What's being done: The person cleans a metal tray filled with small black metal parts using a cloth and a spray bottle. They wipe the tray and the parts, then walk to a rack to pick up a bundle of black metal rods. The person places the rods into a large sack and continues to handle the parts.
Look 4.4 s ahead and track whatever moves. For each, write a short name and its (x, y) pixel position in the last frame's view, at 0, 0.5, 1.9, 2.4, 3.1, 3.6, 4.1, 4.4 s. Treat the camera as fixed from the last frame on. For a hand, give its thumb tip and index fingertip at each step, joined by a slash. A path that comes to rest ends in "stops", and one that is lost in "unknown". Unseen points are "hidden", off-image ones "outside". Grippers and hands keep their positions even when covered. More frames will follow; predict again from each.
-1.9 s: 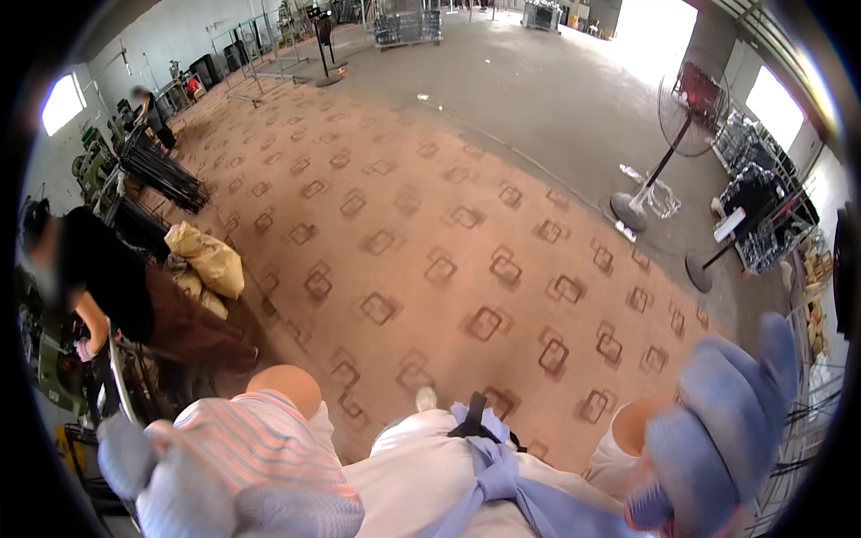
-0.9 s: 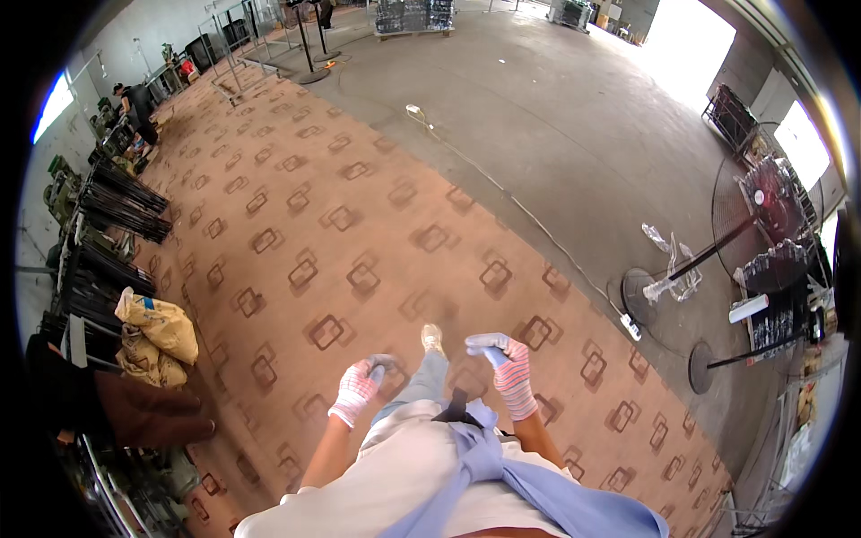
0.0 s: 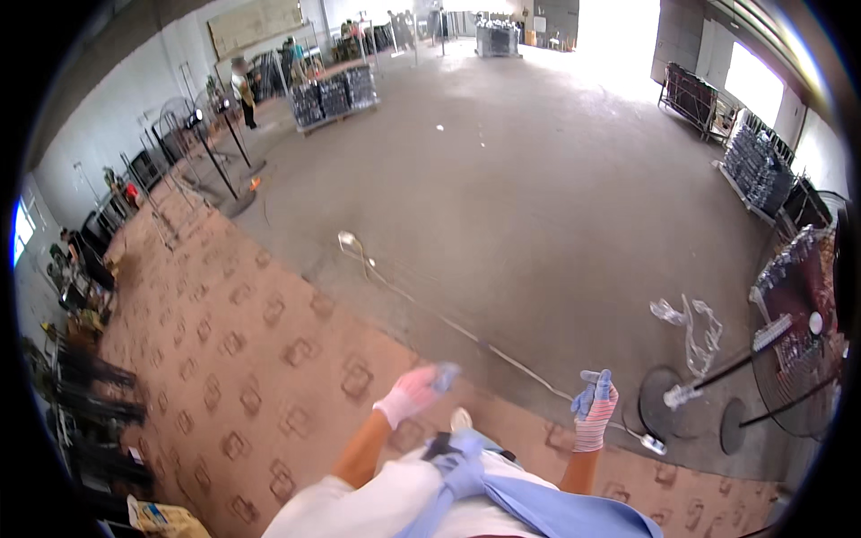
left hand: (441, 386)/(448, 377) (367, 302)/(365, 307) (416, 103)/(414, 105) (427, 83)/(428, 84) (409, 66)/(410, 67) (418, 62)/(419, 64) (398, 68)/(396, 71) (410, 51)/(411, 52)
right hand: (604, 371)/(581, 376) (498, 176)/(488, 193) (467, 75)/(466, 77) (475, 70)/(474, 70) (446, 56)/(445, 58) (449, 51)/(447, 54) (424, 47)/(422, 49) (432, 45)/(432, 47)

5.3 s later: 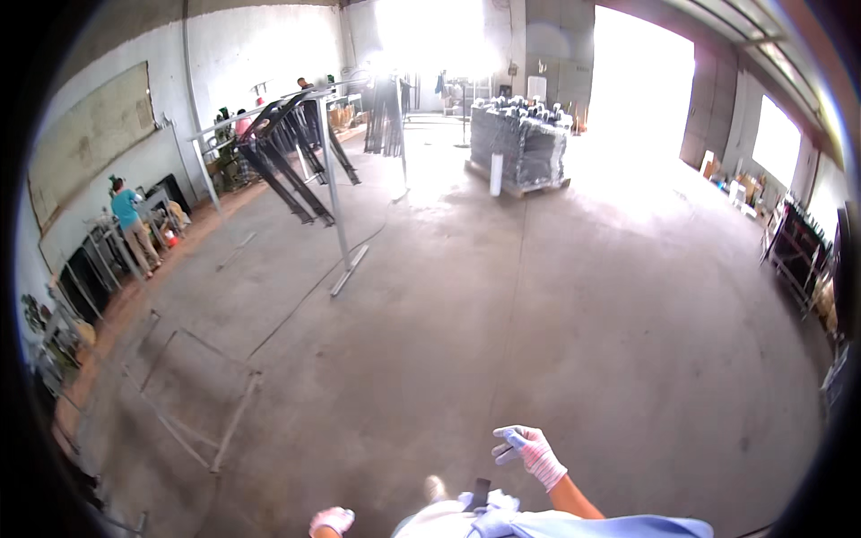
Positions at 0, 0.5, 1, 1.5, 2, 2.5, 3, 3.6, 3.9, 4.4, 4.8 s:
left hand: (355, 506)/(347, 505) (442, 311)/(443, 311) (382, 275)/(379, 280) (438, 173)/(441, 172) (386, 178)/(385, 180) (371, 157)/(370, 159) (338, 146)/(338, 149) (291, 179)/(296, 181) (280, 157)/(282, 162) (272, 185)/(274, 185) (261, 174)/(262, 172)
right hand: (514, 432)/(505, 433) (563, 315)/(560, 315) (455, 210)/(451, 211) (488, 182)/(487, 185) (431, 138)/(429, 140) (405, 134)/(403, 136) (369, 133)/(368, 135) (319, 144)/(318, 147) (310, 145)/(310, 148) (286, 130)/(286, 127) (278, 121)/(278, 123)

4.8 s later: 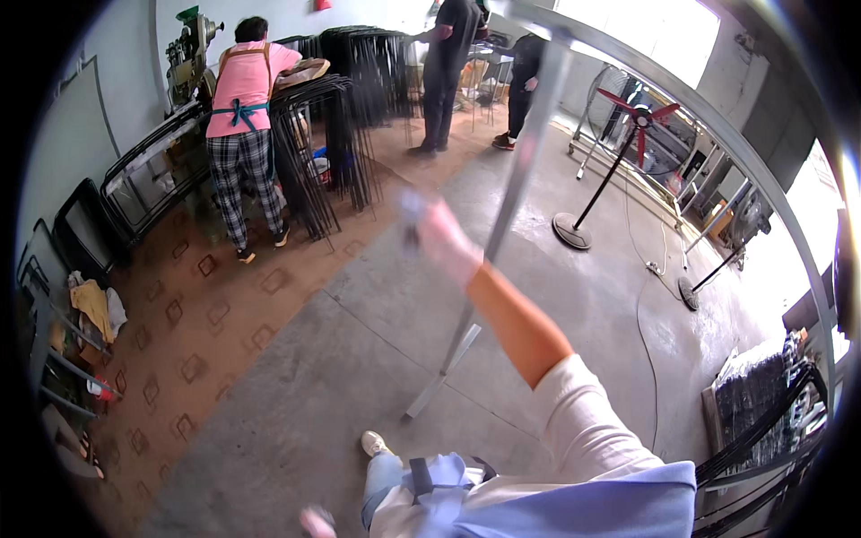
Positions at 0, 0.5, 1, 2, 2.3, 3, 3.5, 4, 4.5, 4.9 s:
left hand: (304, 484)/(310, 486) (332, 280)/(343, 276) (287, 258)/(293, 259) (310, 167)/(309, 170) (322, 150)/(322, 152) (319, 109)/(318, 105) (312, 105)/(308, 96) (315, 106)/(306, 96) (321, 106)/(308, 95) unknown
right hand: (406, 195)/(404, 211) (408, 241)/(398, 254) (400, 170)/(393, 182) (386, 119)/(384, 125) (380, 107)/(376, 112) (366, 99)/(363, 104) (367, 104)/(365, 107) (369, 104)/(366, 107) (365, 103)/(361, 107) (360, 100)/(357, 103)

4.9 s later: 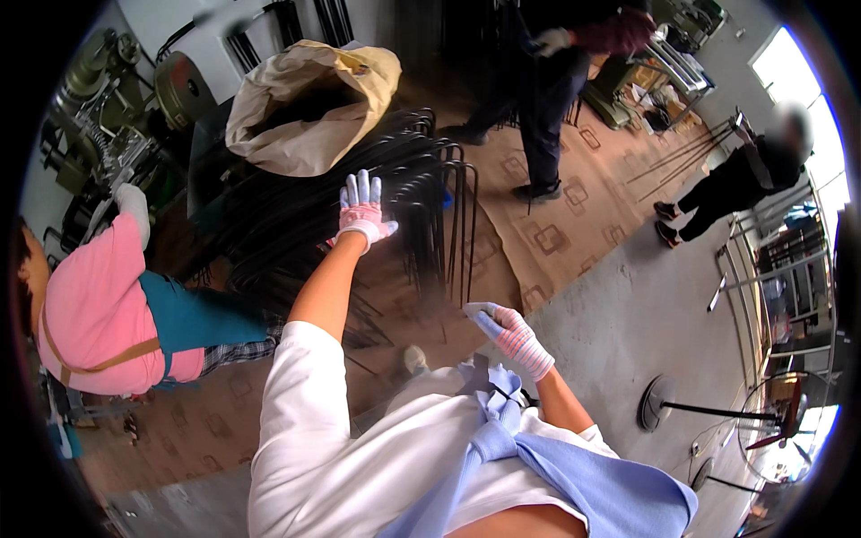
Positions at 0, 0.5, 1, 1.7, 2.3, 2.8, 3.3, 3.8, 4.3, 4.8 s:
right hand: (478, 318)/(468, 311) (461, 332)/(453, 325) (441, 330)/(433, 322) (501, 292)/(488, 286) (572, 265)/(565, 245) (619, 223)/(624, 193) (616, 255)/(631, 229) (620, 251)/(614, 240) (639, 259)/(620, 255) (634, 253)/(617, 242)

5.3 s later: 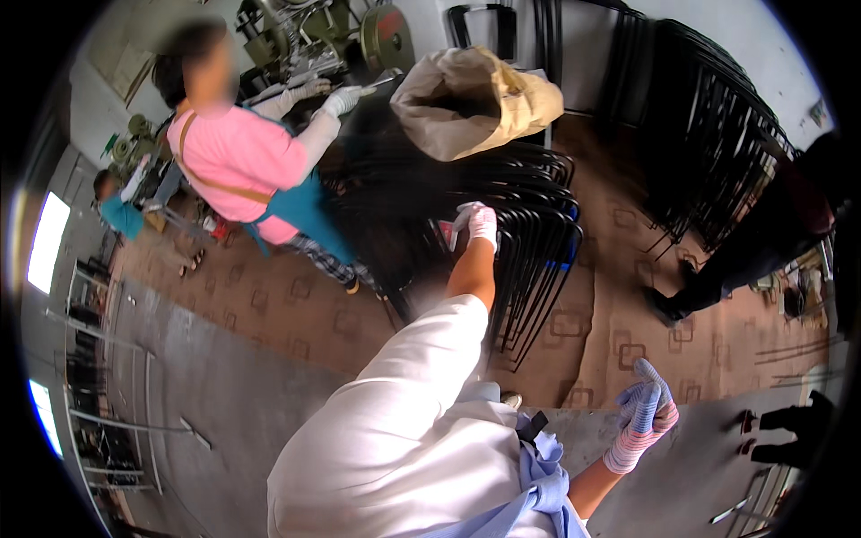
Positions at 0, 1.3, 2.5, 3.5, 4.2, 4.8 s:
black metal hinge bracket: hidden hidden hidden hidden (449, 87) (443, 124)
left hand: (474, 224)/(470, 215) (486, 230)/(481, 219) (466, 203)/(449, 182) (467, 189)/(459, 180) (432, 107)/(445, 97) (443, 130)/(445, 126)
right hand: (654, 383)/(645, 365) (545, 263)/(533, 263) (496, 126)/(496, 108) (496, 122)/(495, 122) (466, 93)/(465, 96) (487, 118)/(486, 110)

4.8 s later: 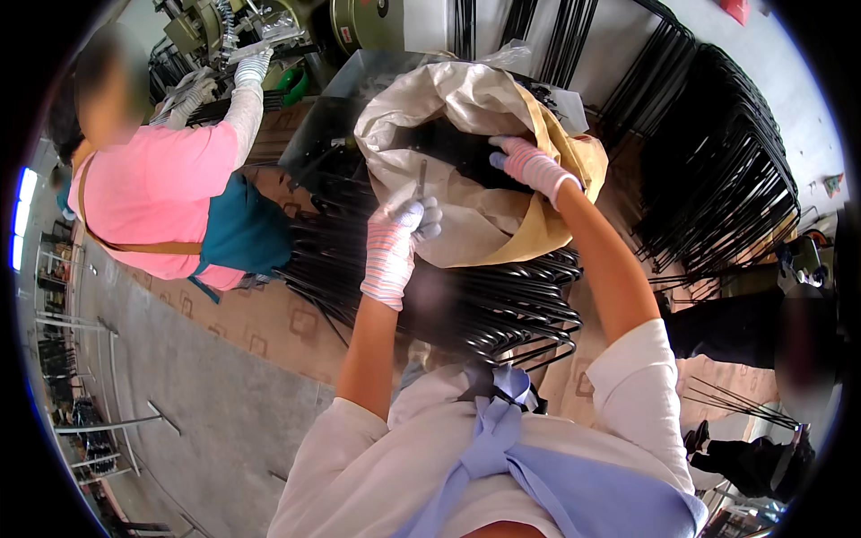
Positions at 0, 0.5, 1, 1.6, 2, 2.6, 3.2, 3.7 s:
black metal hinge bracket: (421, 188) (405, 179) (427, 182) (446, 165) (447, 181) (457, 178) (487, 207) (448, 193)
black metal hinge bracket: hidden hidden (500, 155) (501, 188) (482, 207) (476, 238) (492, 250) (475, 251)
left hand: (420, 203)/(424, 187) (411, 200)/(409, 177) (399, 176)/(433, 174) (452, 198)/(449, 164) (434, 181)/(450, 174) (461, 188)/(465, 186) (493, 209)/(486, 203) (408, 178)/(453, 181)
right hand: (487, 159)/(488, 141) (478, 165)/(480, 154) (521, 115)/(513, 108) (515, 169)/(510, 160) (481, 190)/(477, 180) (486, 214)/(468, 206) (492, 225)/(484, 220) (472, 239)/(464, 257)

